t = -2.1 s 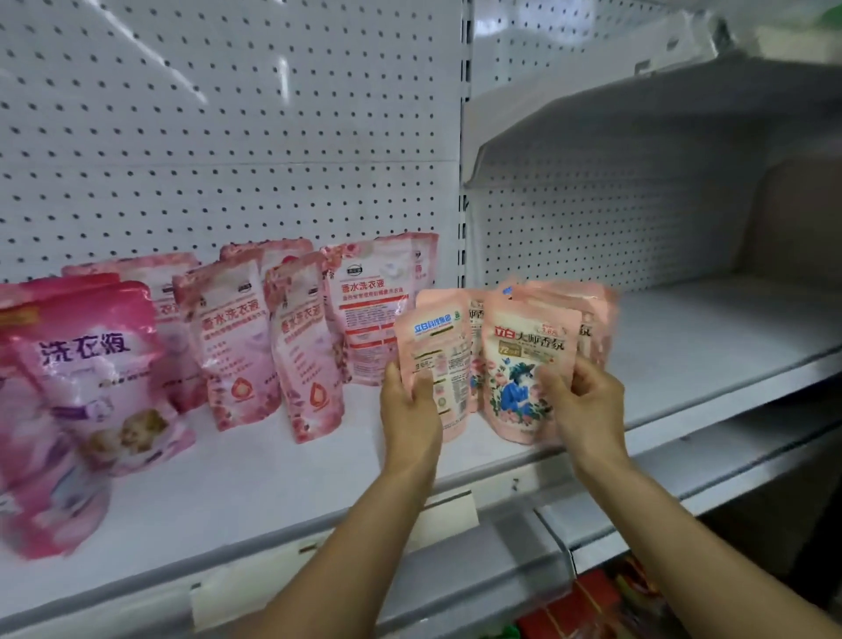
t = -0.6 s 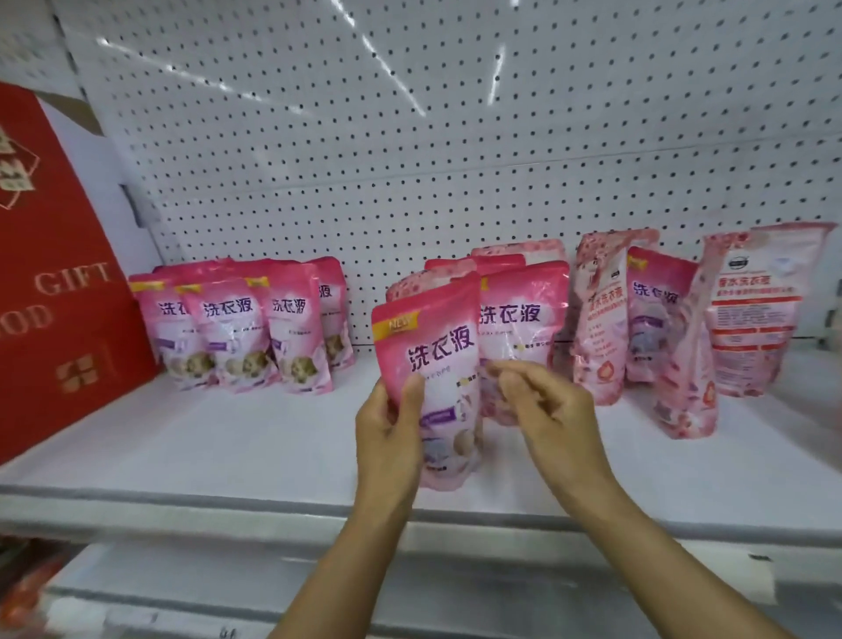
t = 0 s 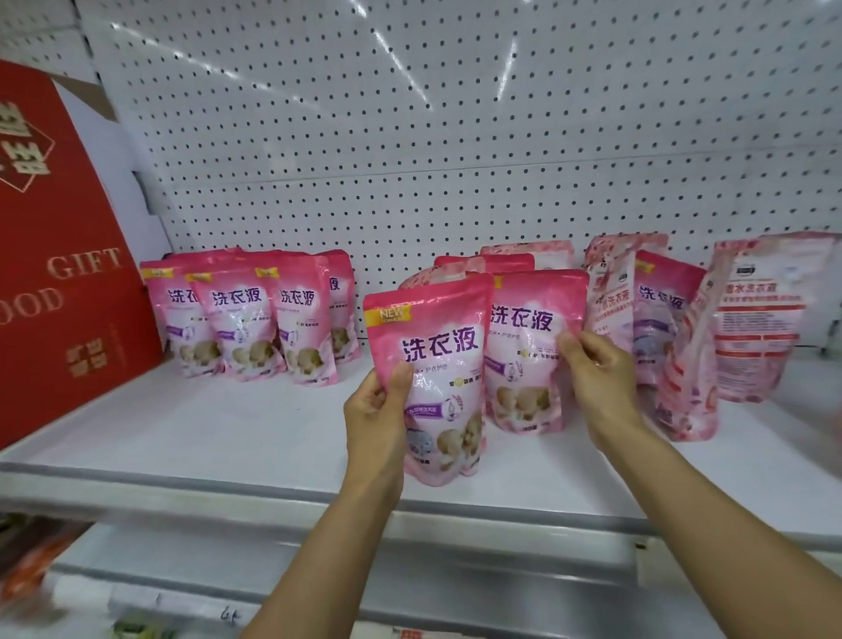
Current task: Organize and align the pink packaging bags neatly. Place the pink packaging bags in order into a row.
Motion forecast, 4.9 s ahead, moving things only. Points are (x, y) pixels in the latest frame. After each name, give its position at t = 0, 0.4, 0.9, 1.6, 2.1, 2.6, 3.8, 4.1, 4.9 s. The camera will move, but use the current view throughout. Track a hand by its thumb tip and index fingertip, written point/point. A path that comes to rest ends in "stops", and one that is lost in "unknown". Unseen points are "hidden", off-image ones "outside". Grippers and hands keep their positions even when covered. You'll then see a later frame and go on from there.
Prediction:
bright pink baby detergent pouch: (434, 382) (410, 397) (200, 377) (149, 336) (145, 332) stops
bright pink baby detergent pouch: (529, 352) (554, 373) (365, 367) (220, 340) (192, 336) stops
bright pink baby detergent pouch: (493, 264) (493, 264) (493, 264) (493, 264) (493, 264) (493, 264) (482, 324) (478, 325) (371, 354)
pale pink floral detergent pouch: (760, 320) (760, 320) (760, 320) (760, 320) (760, 320) (760, 320) (745, 389) (741, 387) hidden
left hand: (412, 364)/(423, 365) (374, 363)/(387, 370) (156, 348)/(174, 346) (112, 310)/(128, 321) (137, 319)/(102, 305) (305, 343)/(303, 310) (466, 320)/(449, 302) (466, 305)/(468, 308) (266, 304)/(248, 278)
right hand: (559, 334)/(552, 330) (599, 328)/(585, 351) (402, 325)/(389, 343) (256, 314)/(246, 329) (233, 311)/(235, 308) (356, 332)/(339, 328) (745, 381)/(740, 397) (730, 377)/(781, 348) (364, 393)/(379, 366)

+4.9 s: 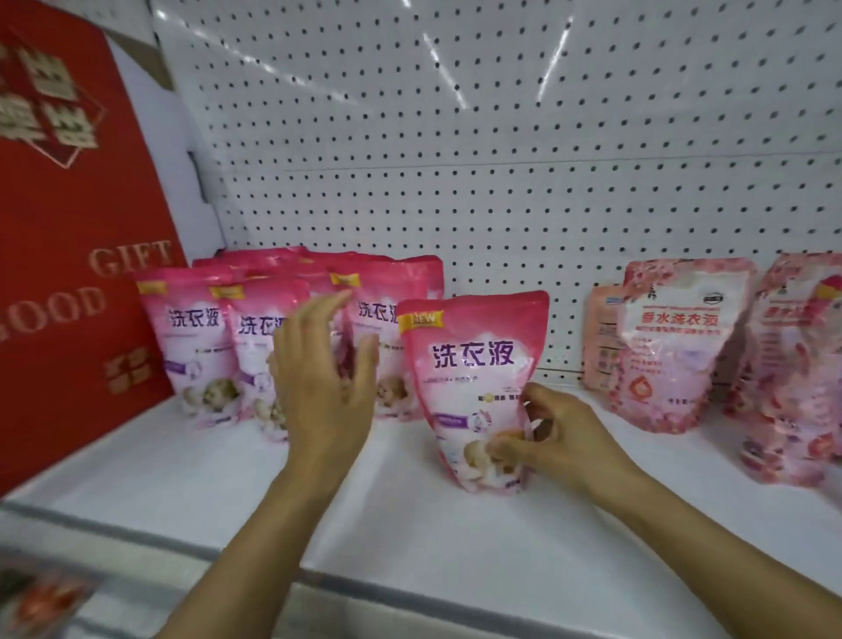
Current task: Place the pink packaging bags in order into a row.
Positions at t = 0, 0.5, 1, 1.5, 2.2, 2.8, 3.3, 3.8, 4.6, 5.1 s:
bright pink baby detergent pouch: (476, 391) (369, 370) (357, 368) (348, 369) stops
pale pink floral detergent pouch: (676, 345) (676, 345) (676, 345) (676, 345) (691, 351) (684, 340) (684, 340) (720, 350) (630, 334) (630, 333)
pale pink floral detergent pouch: (797, 302) (797, 302) (797, 302) (797, 302) (797, 302) (797, 302) (797, 302) (797, 302) (795, 301) (803, 328)
pale pink floral detergent pouch: (793, 402) (793, 402) (793, 402) (793, 402) (793, 402) (793, 402) (793, 402) (793, 402) (793, 402) (829, 404)
peach illustrated detergent pouch: (603, 339) (603, 339) (603, 339) (603, 339) (600, 317) (643, 380) outside outside hidden hidden
left hand: (368, 328)/(345, 291) (290, 362)/(284, 327) (324, 387)/(308, 347) (546, 325)/(549, 294) (584, 280)/(580, 291) (649, 341)/(647, 351) outside (747, 301)/(730, 257) (613, 256)/(612, 260) (810, 262)/(762, 242)
right hand: (485, 451)/(495, 410) (374, 408)/(382, 393) (355, 418)/(386, 387) (647, 275)/(644, 222) (744, 277)/(722, 278) (630, 411)/(638, 370) outside outside outside/(814, 250) unknown

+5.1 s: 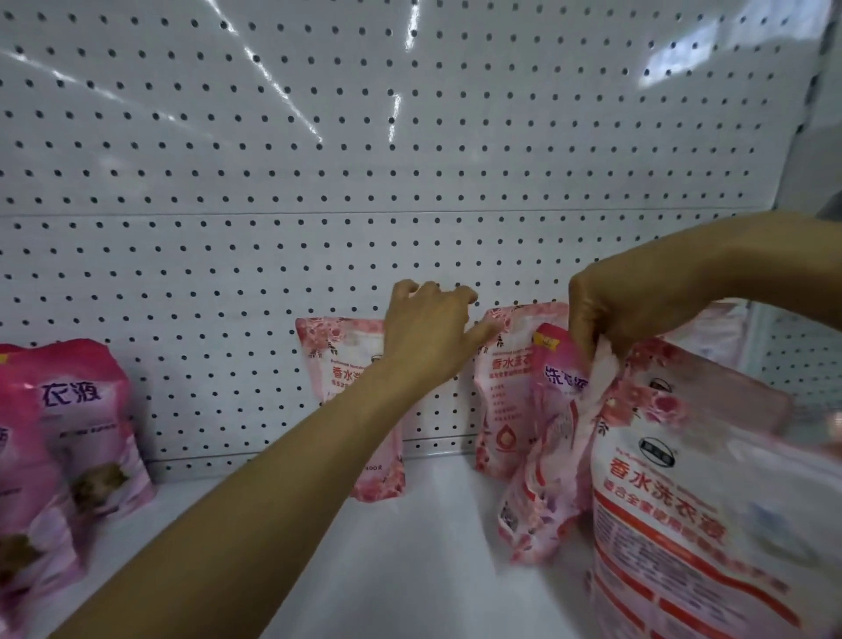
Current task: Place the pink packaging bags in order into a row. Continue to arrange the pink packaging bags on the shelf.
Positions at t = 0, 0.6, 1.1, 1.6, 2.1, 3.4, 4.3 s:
bright pink baby detergent pouch: (558, 389) (558, 389) (558, 389) (558, 389) (558, 389) (558, 389) (595, 495)
pale pink floral detergent pouch: (355, 402) (355, 402) (355, 402) (343, 324) stops
pale pink floral detergent pouch: (510, 385) (458, 394) (462, 318) stops
pale pink floral detergent pouch: (529, 465) (557, 473) (516, 462) (443, 457) (430, 457) (326, 441) (326, 441)
pale pink floral detergent pouch: (710, 527) (710, 527) (710, 527) (710, 527) (688, 543) (449, 425) (449, 425)
pale pink floral detergent pouch: (717, 382) (717, 382) (717, 382) (717, 382) hidden (671, 435) (766, 463)
left hand: (503, 320)/(475, 297) (436, 313)/(416, 322) (341, 330)/(327, 341) (416, 448)/(397, 399) (431, 512)/(429, 462) (580, 519)/(565, 461) (598, 512)/(582, 478)

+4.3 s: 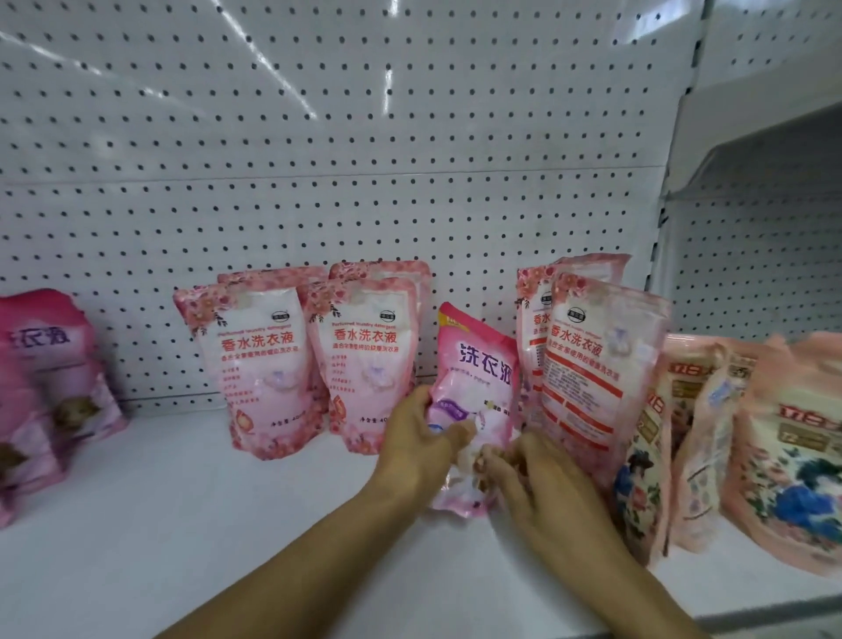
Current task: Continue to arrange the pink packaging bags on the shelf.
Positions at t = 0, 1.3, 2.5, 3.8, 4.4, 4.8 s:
bright pink baby detergent pouch: (471, 408) outside outside hidden hidden hidden
pale pink floral detergent pouch: (599, 375) hidden hidden (582, 383) (396, 406) (298, 408)
pale pink floral detergent pouch: (535, 329) (535, 329) (535, 329) (535, 329) (542, 355) (452, 408)
left hand: (469, 420)/(461, 395) outside outside (637, 388)/(579, 324) (352, 329)/(374, 353) (249, 335)/(275, 351)
right hand: (489, 460)/(499, 466) outside outside (605, 311)/(568, 283) (535, 282)/(538, 281) (445, 300)/(426, 277)

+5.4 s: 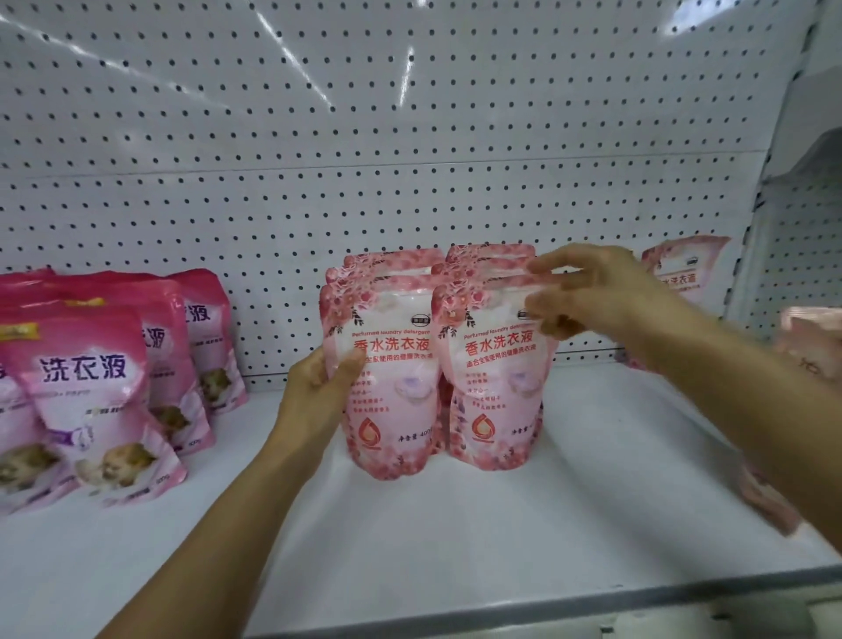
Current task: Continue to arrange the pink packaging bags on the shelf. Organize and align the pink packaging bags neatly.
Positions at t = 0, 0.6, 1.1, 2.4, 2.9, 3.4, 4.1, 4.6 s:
pale pink floral detergent pouch: (388, 378) (387, 370) (380, 358) (380, 358) (380, 358) (380, 358) hidden hidden
pale pink floral detergent pouch: (497, 373) (500, 367) (510, 358) stops
pale pink floral detergent pouch: (678, 290) (678, 290) (678, 290) (654, 361) (522, 426) (435, 406) (414, 401) (414, 401)
peach illustrated detergent pouch: (801, 431) (801, 431) (801, 431) (801, 431) (801, 431) (801, 431) (801, 431) (835, 436)
peach illustrated detergent pouch: (837, 345) (837, 345) (837, 345) (837, 345) (837, 345) (837, 345) (837, 345) outside
left hand: (363, 351)/(372, 343) (397, 429)/(365, 388) (524, 405)/(517, 359) (607, 287)/(616, 296) (455, 319)/(480, 334) (373, 321)/(388, 321) (773, 455)/(770, 398) (774, 349)/(821, 335)
right hand: (525, 305)/(532, 273) (477, 432)/(526, 382) (636, 387)/(633, 361) outside/(803, 341) (576, 524)/(583, 400) (439, 477)/(475, 430) outside outside/(833, 299)

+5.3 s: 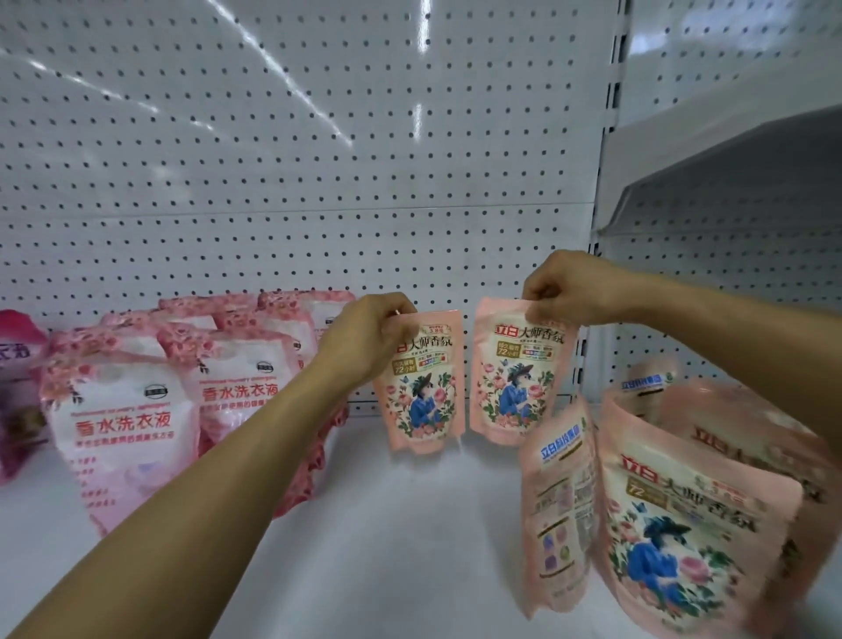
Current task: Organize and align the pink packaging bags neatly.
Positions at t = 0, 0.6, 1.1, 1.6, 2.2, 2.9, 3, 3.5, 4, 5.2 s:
peach illustrated detergent pouch: (559, 507) (559, 507) (559, 507) (541, 495) (445, 471) (442, 420) (444, 423) (436, 397) (448, 383) (445, 360)
peach illustrated detergent pouch: (684, 527) (684, 527) (684, 527) (675, 527) (532, 475) (517, 431) (513, 430) (524, 396) (532, 384) (538, 365)
peach illustrated detergent pouch: (421, 382) (444, 355) (454, 347) stops
peach illustrated detergent pouch: (520, 372) (511, 366) (518, 368) (508, 358) stops
peach illustrated detergent pouch: (645, 389) (645, 389) (645, 389) (645, 389) (645, 389) (645, 389) (645, 389) (645, 389) (645, 389) (469, 436)
peach illustrated detergent pouch: (756, 448) (756, 448) (756, 448) (756, 448) (756, 448) (756, 448) (756, 448) (756, 448) (756, 448) (569, 449)
left hand: (412, 321)/(414, 333) (429, 320)/(435, 331) (472, 324)/(472, 302) (538, 457)/(531, 442) (443, 371)/(457, 378) (435, 360)/(427, 347) (437, 372)/(410, 332) (426, 428)/(426, 411) (435, 401)/(401, 375) (486, 466)/(471, 458)
right hand: (529, 316)/(536, 323) (520, 317)/(515, 323) (530, 327)/(518, 310) (619, 427)/(585, 401) (538, 398)/(553, 402) (524, 358)/(511, 359) (518, 361)/(519, 374) (531, 350)/(535, 337) (538, 338)/(537, 317) (574, 486)/(576, 447)

